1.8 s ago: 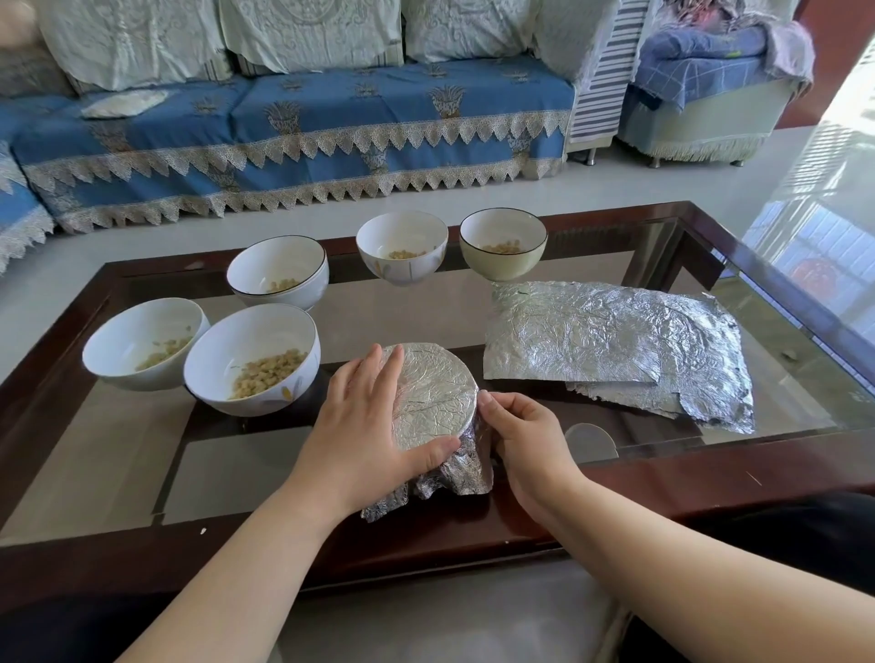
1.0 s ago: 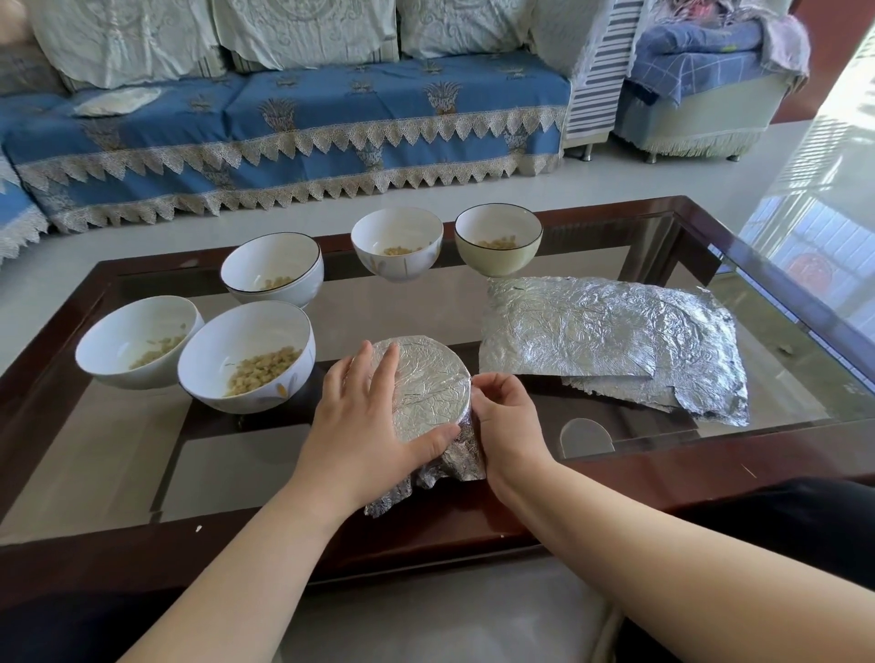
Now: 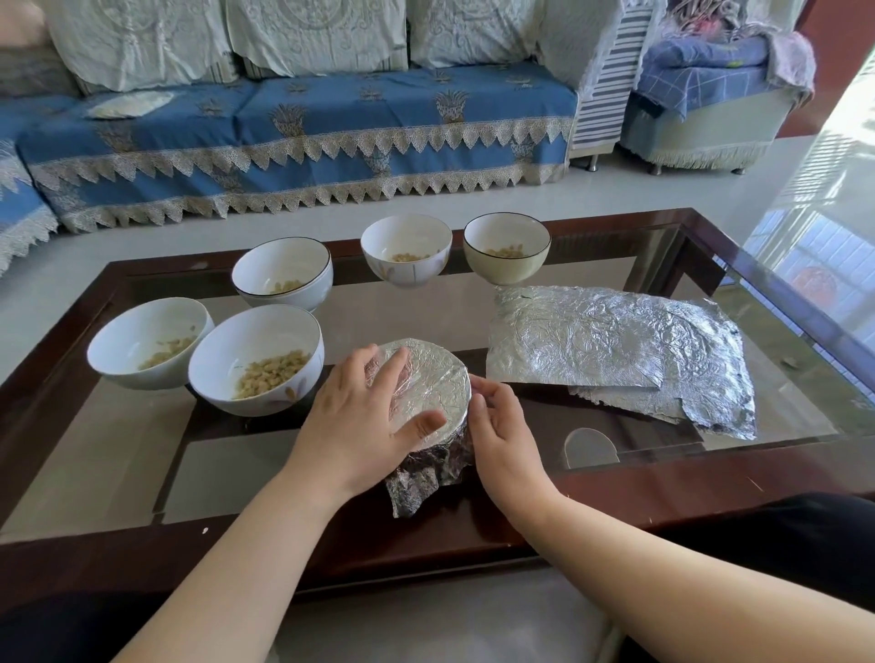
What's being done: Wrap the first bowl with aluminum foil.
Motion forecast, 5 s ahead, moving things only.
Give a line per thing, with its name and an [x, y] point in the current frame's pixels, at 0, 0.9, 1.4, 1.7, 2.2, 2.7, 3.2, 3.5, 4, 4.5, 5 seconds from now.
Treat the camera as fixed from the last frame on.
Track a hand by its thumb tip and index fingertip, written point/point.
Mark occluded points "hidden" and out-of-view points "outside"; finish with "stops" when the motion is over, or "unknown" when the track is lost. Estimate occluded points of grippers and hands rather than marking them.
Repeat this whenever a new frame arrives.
right hand: [470, 391]/[460, 381] [466, 413]/[449, 378] [469, 417]/[450, 376] [468, 416]/[450, 376] [464, 402]/[451, 389] [471, 385]/[463, 402] [472, 384]/[461, 393] [465, 386]/[458, 391] [472, 386]/[459, 401] [458, 372]/[458, 414] [448, 381]/[443, 400]

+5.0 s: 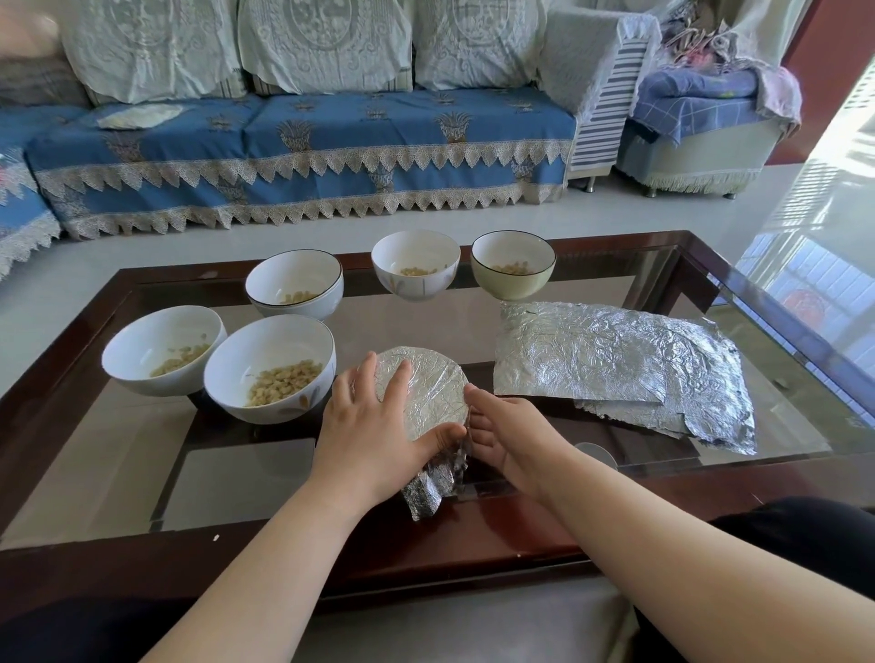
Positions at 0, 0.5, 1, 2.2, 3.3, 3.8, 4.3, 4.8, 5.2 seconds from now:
left hand: [458, 425]/[403, 353] [465, 435]/[397, 356] [463, 437]/[390, 339] [467, 450]/[401, 350] [475, 428]/[394, 358] [464, 447]/[386, 356] stops
right hand: [460, 393]/[454, 411] [465, 372]/[450, 397] [495, 361]/[478, 374] [488, 390]/[485, 413] [497, 400]/[488, 391] [465, 392]/[463, 386] [475, 399]/[460, 404] [471, 384]/[462, 409] [471, 377]/[476, 406]

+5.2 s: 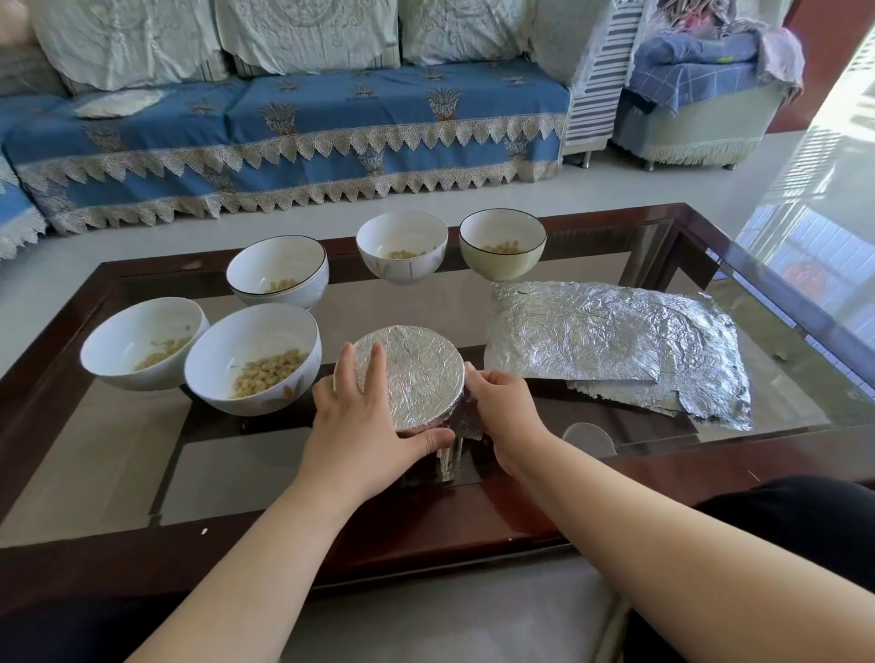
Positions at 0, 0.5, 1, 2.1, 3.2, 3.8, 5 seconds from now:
left hand: [452, 431]/[372, 337] [454, 435]/[374, 338] [423, 390]/[376, 337] [444, 434]/[369, 342] [442, 449]/[380, 339] [445, 443]/[380, 342] [441, 437]/[374, 341]
right hand: [460, 361]/[465, 390] [459, 377]/[451, 378] [485, 392]/[476, 368] [469, 381]/[453, 381] [463, 383]/[461, 375] [463, 368]/[458, 395] [459, 360]/[429, 391]

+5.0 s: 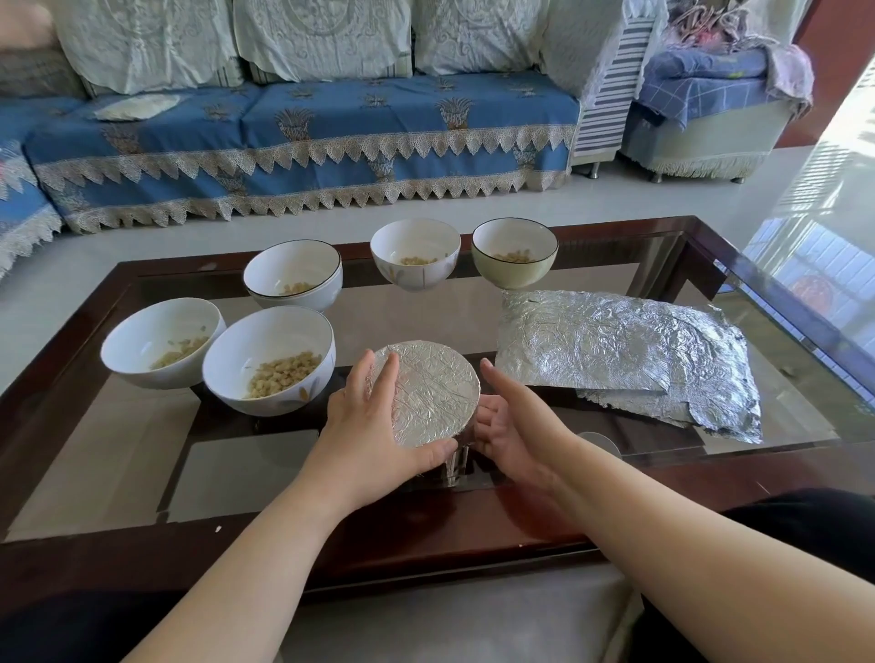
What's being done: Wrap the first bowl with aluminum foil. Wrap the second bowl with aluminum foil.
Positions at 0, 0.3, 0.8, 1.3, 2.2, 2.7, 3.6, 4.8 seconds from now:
foil-covered bowl: [425, 398] [425, 396] [429, 400] [430, 397] [431, 393] [431, 391] [437, 391] [353, 387]
large white bowl with leaf pattern: [269, 361] [269, 361] [269, 361] [269, 361] [269, 361] [269, 361] [269, 361] [159, 294]
left hand: [454, 442]/[389, 346] [452, 428]/[383, 343] [462, 439]/[372, 351] [465, 433]/[384, 356] [460, 424]/[366, 353] [441, 417]/[364, 353] [442, 402]/[370, 338] [177, 335]/[189, 327]
right hand: [472, 366]/[441, 397] [482, 365]/[458, 396] [490, 388]/[481, 391] [484, 387]/[474, 408] [501, 396]/[484, 396] [484, 362]/[479, 378] [475, 362]/[463, 395] [381, 370]/[367, 392]

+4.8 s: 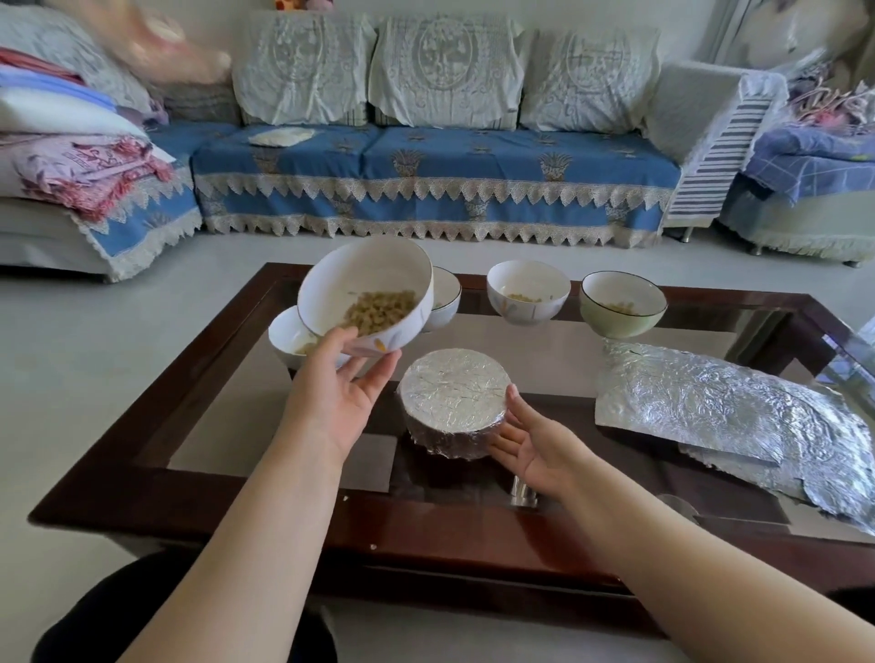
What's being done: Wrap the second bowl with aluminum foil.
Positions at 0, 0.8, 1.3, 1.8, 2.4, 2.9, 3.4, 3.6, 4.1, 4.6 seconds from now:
foil-covered bowl: [455, 401] [345, 380] stops
large white bowl with leaf pattern: [366, 294] [419, 319] [553, 400] [570, 423] [557, 473] hidden hidden hidden hidden hidden
aluminum foil sheet: [688, 401] [688, 401] [688, 401] [688, 385] [569, 397] [543, 431] [551, 435] [548, 435] [558, 421] [558, 429]
left hand: [364, 327]/[366, 324] [400, 343]/[399, 337] [506, 419]/[510, 395] [524, 409]/[525, 390] [484, 336]/[483, 328] [488, 406]/[459, 333] [542, 414]/[538, 366] [541, 419]/[534, 372] [549, 407]/[538, 366] [549, 419]/[535, 370]
right hand: [503, 388]/[481, 405] [450, 375]/[436, 407] [642, 446]/[634, 378] [653, 404]/[647, 394] [592, 460]/[566, 419] [568, 439]/[557, 413] [558, 421]/[554, 372] [553, 426]/[554, 378] [566, 400]/[574, 358] [568, 407]/[578, 365]

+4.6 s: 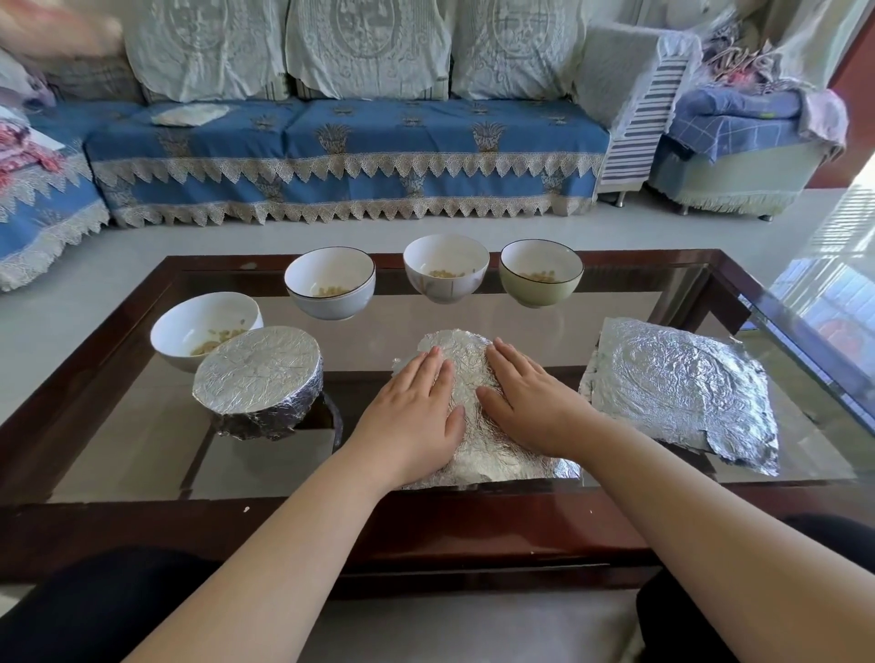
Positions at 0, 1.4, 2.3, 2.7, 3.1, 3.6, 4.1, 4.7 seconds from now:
aluminum foil sheet: [470, 409] [471, 419] [472, 416] [465, 411] [462, 408] [466, 416] [470, 423] [488, 423]
left hand: [459, 400]/[446, 349] [494, 421]/[471, 359] [494, 454]/[469, 361] [473, 485]/[426, 357] [473, 479]/[410, 365] [467, 371]/[444, 335] [473, 374]/[475, 346] [510, 437]/[484, 371]
right hand: [478, 385]/[490, 340] [468, 363]/[454, 347] [471, 482]/[491, 361] [474, 484]/[493, 354] [471, 476]/[495, 356] [462, 482]/[492, 357] [462, 483]/[492, 358] [498, 379]/[490, 340]

